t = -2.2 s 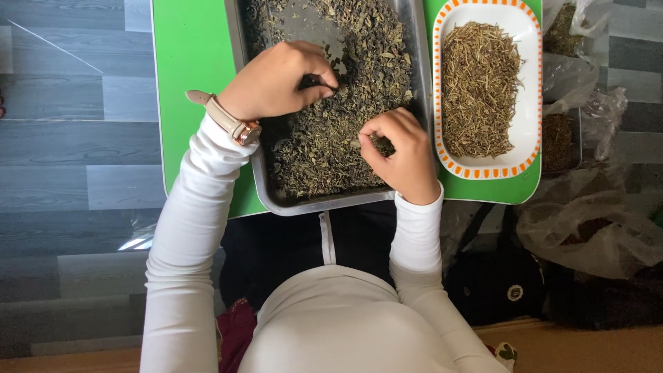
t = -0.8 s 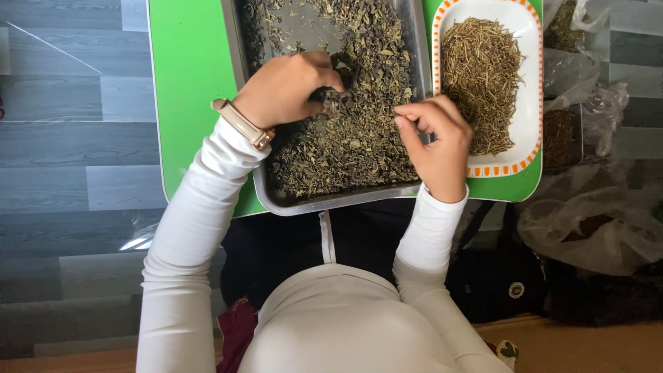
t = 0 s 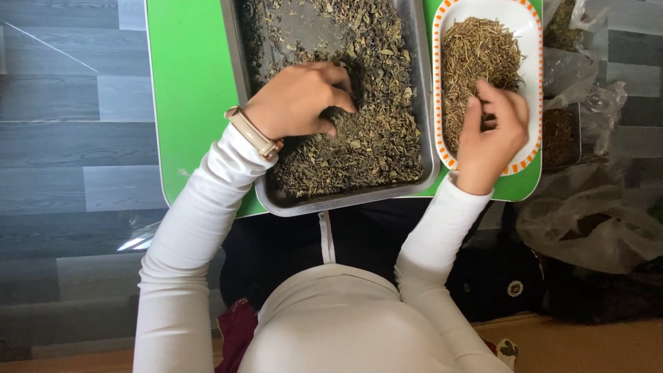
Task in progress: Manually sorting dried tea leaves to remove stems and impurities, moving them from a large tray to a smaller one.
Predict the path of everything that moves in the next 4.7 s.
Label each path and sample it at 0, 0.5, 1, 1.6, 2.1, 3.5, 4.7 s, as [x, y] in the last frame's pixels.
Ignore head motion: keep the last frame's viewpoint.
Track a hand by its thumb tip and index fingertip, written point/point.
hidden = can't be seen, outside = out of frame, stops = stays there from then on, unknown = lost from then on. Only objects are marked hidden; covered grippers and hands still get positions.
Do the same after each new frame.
dried green tea leaves: [354, 126] [354, 126] [338, 128] [350, 123] [350, 123] [345, 138] [351, 122]
left hand: [333, 136]/[352, 112] [306, 72]/[319, 68] [334, 102]/[337, 85] [322, 111]/[334, 107] [333, 141]/[335, 134] [331, 157]/[352, 123] [329, 98]/[328, 93]
right hand: [472, 98]/[478, 82] [367, 167]/[391, 99] [349, 143]/[344, 123] [372, 147]/[373, 132] [381, 127]/[378, 123] [348, 158]/[347, 131] [361, 137]/[360, 129]

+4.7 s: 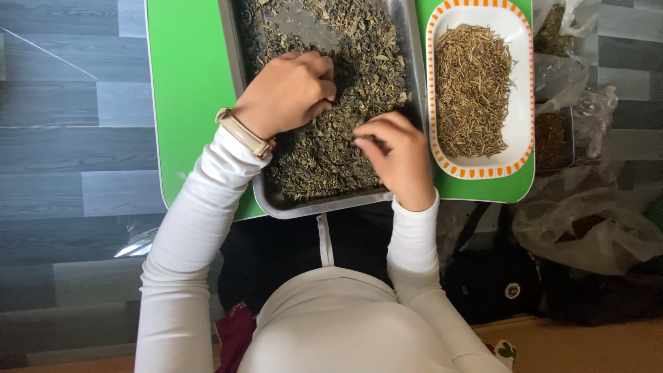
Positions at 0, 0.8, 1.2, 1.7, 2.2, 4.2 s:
left hand: [326, 103]/[325, 99] [338, 145]/[345, 138] [329, 113]/[331, 116] [336, 142]/[341, 133] [333, 119]/[332, 121] [337, 100]/[343, 100]
right hand: [357, 141]/[357, 133] [360, 151]/[359, 147] [371, 138]/[376, 138] [377, 132]/[376, 126] [362, 138]/[364, 131] [449, 115]/[445, 123]

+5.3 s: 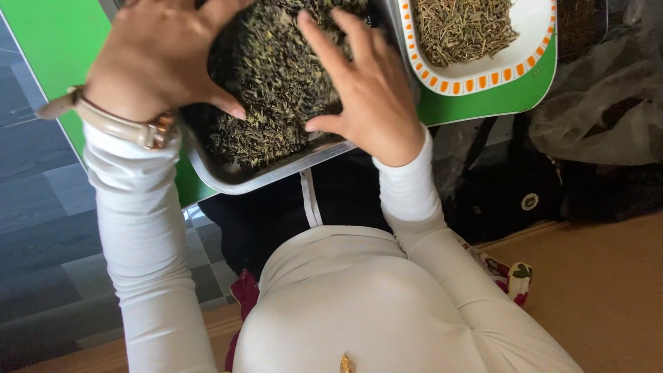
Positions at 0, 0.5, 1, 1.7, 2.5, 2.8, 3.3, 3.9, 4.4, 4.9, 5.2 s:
dried green tea leaves: [278, 75] [275, 68] [280, 60] [268, 75] [280, 80] [280, 80] [280, 80] [271, 58] [255, 68] [269, 73] [271, 69]
left hand: [243, 121]/outside [255, 85]/[276, 37] [252, 42]/[267, 18] [254, 77]/[272, 56] [250, 28]/[267, 37] [253, 37]/[262, 39] [250, 73]/[264, 35] [230, 18]/[228, 26] [232, 76]/outside [252, 120]/[289, 21] [264, 78]/[286, 39]
right hand: [305, 127]/[304, 16] [297, 92]/[284, 51] [306, 60]/[299, 54] [281, 95]/[276, 79] [330, 37]/[322, 34] [322, 44]/[318, 44] [297, 84]/[302, 77] [268, 155]/[247, 118] [298, 88]/[289, 61] [310, 122]/[301, 34] [328, 75]/[303, 50]

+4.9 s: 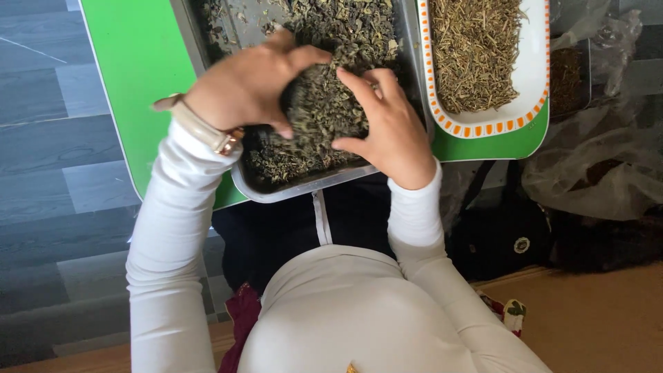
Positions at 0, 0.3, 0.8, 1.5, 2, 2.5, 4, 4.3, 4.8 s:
left hand: [285, 140]/[330, 61] [301, 105]/[327, 76] [284, 69]/[312, 60] [305, 85]/[313, 84] [294, 75]/[313, 82] [319, 80]/[311, 79] [279, 14]/outside [291, 38]/outside [312, 85]/[320, 30]
right hand: [335, 147]/[340, 73] [358, 109]/[342, 86] [362, 96]/[360, 75] [342, 109]/[342, 104] [351, 98]/[357, 86] [324, 134]/[326, 126] [436, 71]/[438, 46] [473, 56]/[488, 42] [484, 55]/[490, 46]

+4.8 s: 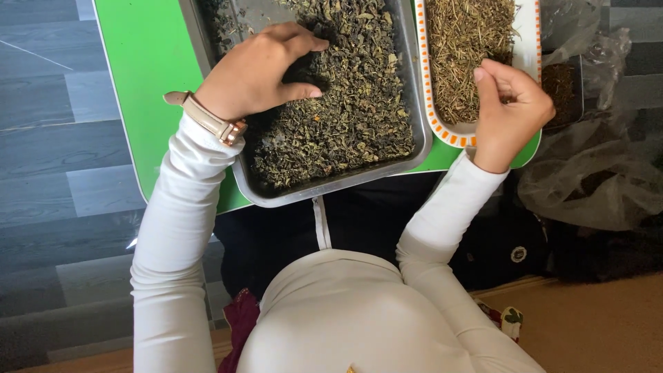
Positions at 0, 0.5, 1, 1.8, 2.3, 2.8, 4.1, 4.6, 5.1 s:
dried green tea leaves: [337, 104] [337, 102] [323, 103] [313, 111] [329, 124] [307, 113] [308, 114] [333, 114] [332, 109]
left hand: [317, 95]/[325, 43] [299, 126]/[316, 34] [300, 137]/[331, 55] [303, 125]/[319, 97] [289, 131]/[307, 107] [283, 125]/[297, 94] [291, 61]/[303, 72] [304, 151]/[344, 82] [287, 89]/[321, 87]
right hand: [481, 68]/[486, 60] [411, 85]/[419, 64] [319, 144]/[332, 64] [327, 127]/[332, 106] [349, 169]/[365, 104] [327, 144]/[330, 104] [319, 112]/[327, 122] [334, 151]/[352, 75] [334, 124]/[340, 107]

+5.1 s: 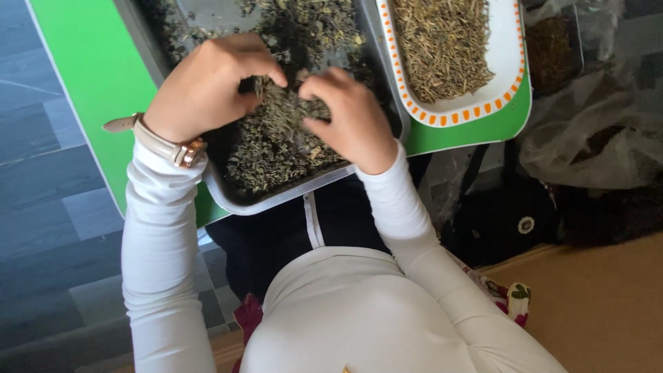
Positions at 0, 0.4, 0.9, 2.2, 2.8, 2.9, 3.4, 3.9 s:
left hand: [248, 89]/[282, 82] [264, 84]/[269, 74] [280, 106]/[283, 101] [266, 79]/[275, 82] [266, 83]/[275, 82] [267, 84]/[278, 83] [283, 116]/[291, 82] [270, 86]/[281, 83]
right hand: [306, 118]/[308, 99] [335, 88]/[333, 77] [316, 101]/[318, 85] [316, 99]/[316, 96] [320, 88]/[325, 91] [317, 91]/[323, 97] [340, 73]/[346, 86] [445, 41]/[445, 51]

